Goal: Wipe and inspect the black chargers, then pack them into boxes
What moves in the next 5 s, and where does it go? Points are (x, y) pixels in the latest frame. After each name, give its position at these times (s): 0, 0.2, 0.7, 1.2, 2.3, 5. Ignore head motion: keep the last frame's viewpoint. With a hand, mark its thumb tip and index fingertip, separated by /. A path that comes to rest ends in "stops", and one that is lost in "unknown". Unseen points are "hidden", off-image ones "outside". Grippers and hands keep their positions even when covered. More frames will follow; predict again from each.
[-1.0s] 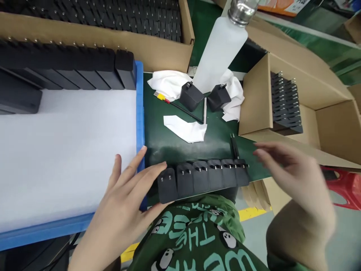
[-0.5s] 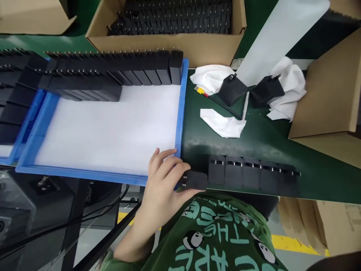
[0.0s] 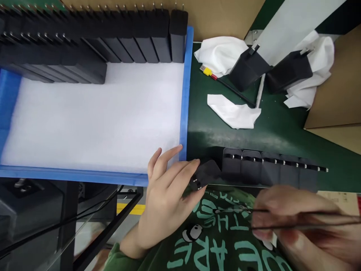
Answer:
black tweezers: (277, 201) (267, 226) (259, 219) (260, 219) (261, 218) (293, 206)
left hand: (198, 179)/(201, 166) (199, 178)/(202, 164) (197, 178)/(201, 165) (197, 177)/(200, 164) (198, 176)/(201, 164) (193, 185)/(200, 194)

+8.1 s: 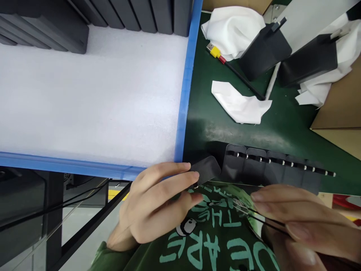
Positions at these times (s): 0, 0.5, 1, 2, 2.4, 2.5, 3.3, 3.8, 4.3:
black charger: (205, 169) (203, 168) (211, 178) hidden hidden hidden hidden hidden hidden
bunch of three black chargers: (294, 172) (294, 172) (294, 172) (298, 174) (281, 170) (310, 173) hidden hidden hidden
bunch of three black chargers: (234, 163) (234, 163) (234, 163) (233, 163) (219, 160) (228, 159) hidden hidden hidden
black tweezers: (285, 227) (337, 214) outside (281, 146) stops
left hand: (194, 188)/(190, 196) (204, 216)/(192, 206) (191, 195)/(180, 171) (250, 198)/(253, 131) (239, 176)/(241, 149) (250, 180)/(247, 139) unknown

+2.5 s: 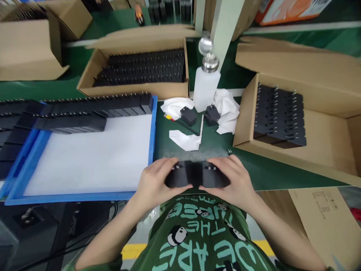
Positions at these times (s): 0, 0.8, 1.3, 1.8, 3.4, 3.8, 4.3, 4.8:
bunch of three black chargers: (214, 175) (288, 197) (294, 182) (338, 178) hidden (310, 107) (317, 107) (317, 107)
bunch of three black chargers: (174, 175) (192, 188) (217, 174) (244, 163) (201, 156) (208, 169) (214, 163) (254, 177)
left hand: (186, 185)/(179, 162) (169, 168)/(208, 158) (206, 146)/(236, 149) (248, 132)/(262, 145) (179, 134)/(209, 145) (180, 138)/(220, 149) (197, 136)/(225, 145) (242, 182)/(223, 139)
right hand: (204, 187)/(208, 163) outside/(283, 151) (350, 169)/(283, 158) outside/(337, 147) unknown

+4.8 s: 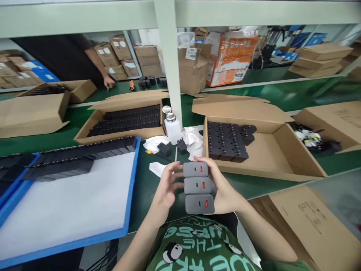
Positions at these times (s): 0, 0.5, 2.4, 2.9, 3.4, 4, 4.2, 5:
bunch of three black chargers: (197, 187) (199, 191) (247, 153) hidden hidden hidden hidden (253, 150)
row of six black chargers: (117, 146) (117, 146) (117, 146) (117, 146) (117, 146) (118, 147) (112, 147) (176, 195)
left hand: (175, 186)/(180, 164) (213, 194)/(202, 162) unknown
right hand: (196, 212)/(197, 159) (202, 210)/(201, 166) (257, 138)/(256, 135) unknown

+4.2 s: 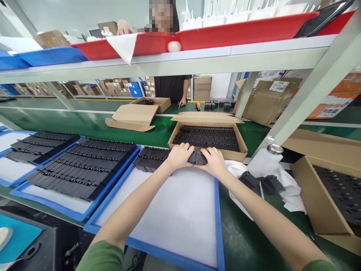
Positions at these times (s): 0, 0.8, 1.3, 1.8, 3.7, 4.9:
row of six black chargers: (197, 157) (282, 252) (278, 255) (283, 259) (276, 255) (276, 255)
small white wiping cloth: (252, 203) (252, 203) (252, 203) (252, 203) (277, 151) outside
left hand: (195, 160)/(192, 151) (270, 269)/(257, 234) outside/(247, 219) outside/(262, 230) unknown
right hand: (197, 160)/(201, 152) outside/(310, 237) outside/(325, 252) (335, 245)/(317, 219) (283, 149)/(277, 145) outside

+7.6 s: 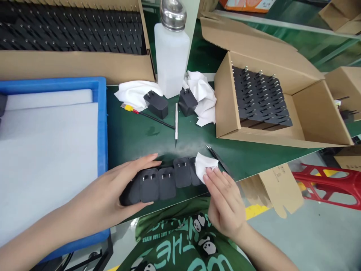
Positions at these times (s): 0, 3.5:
small white wiping cloth: (205, 166) (156, 127)
left hand: (149, 198)/(155, 157) (147, 200)/(145, 169)

